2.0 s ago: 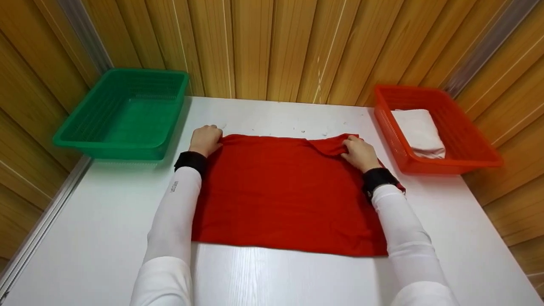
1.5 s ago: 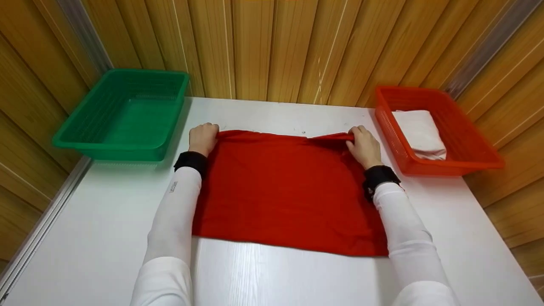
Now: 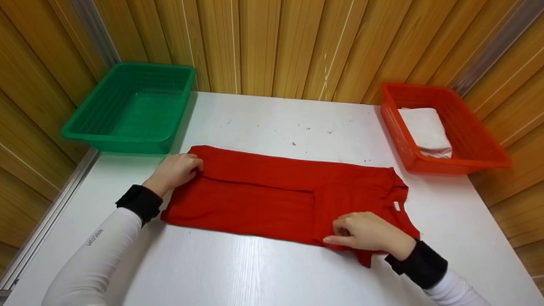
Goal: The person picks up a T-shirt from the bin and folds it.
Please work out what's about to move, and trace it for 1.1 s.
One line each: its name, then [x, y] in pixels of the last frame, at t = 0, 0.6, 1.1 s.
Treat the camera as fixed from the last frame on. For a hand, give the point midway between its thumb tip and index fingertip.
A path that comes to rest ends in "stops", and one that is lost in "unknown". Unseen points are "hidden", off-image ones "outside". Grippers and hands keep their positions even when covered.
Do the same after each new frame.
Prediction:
left hand: [203, 173] [224, 185] unknown
right hand: [341, 241] [344, 220] unknown

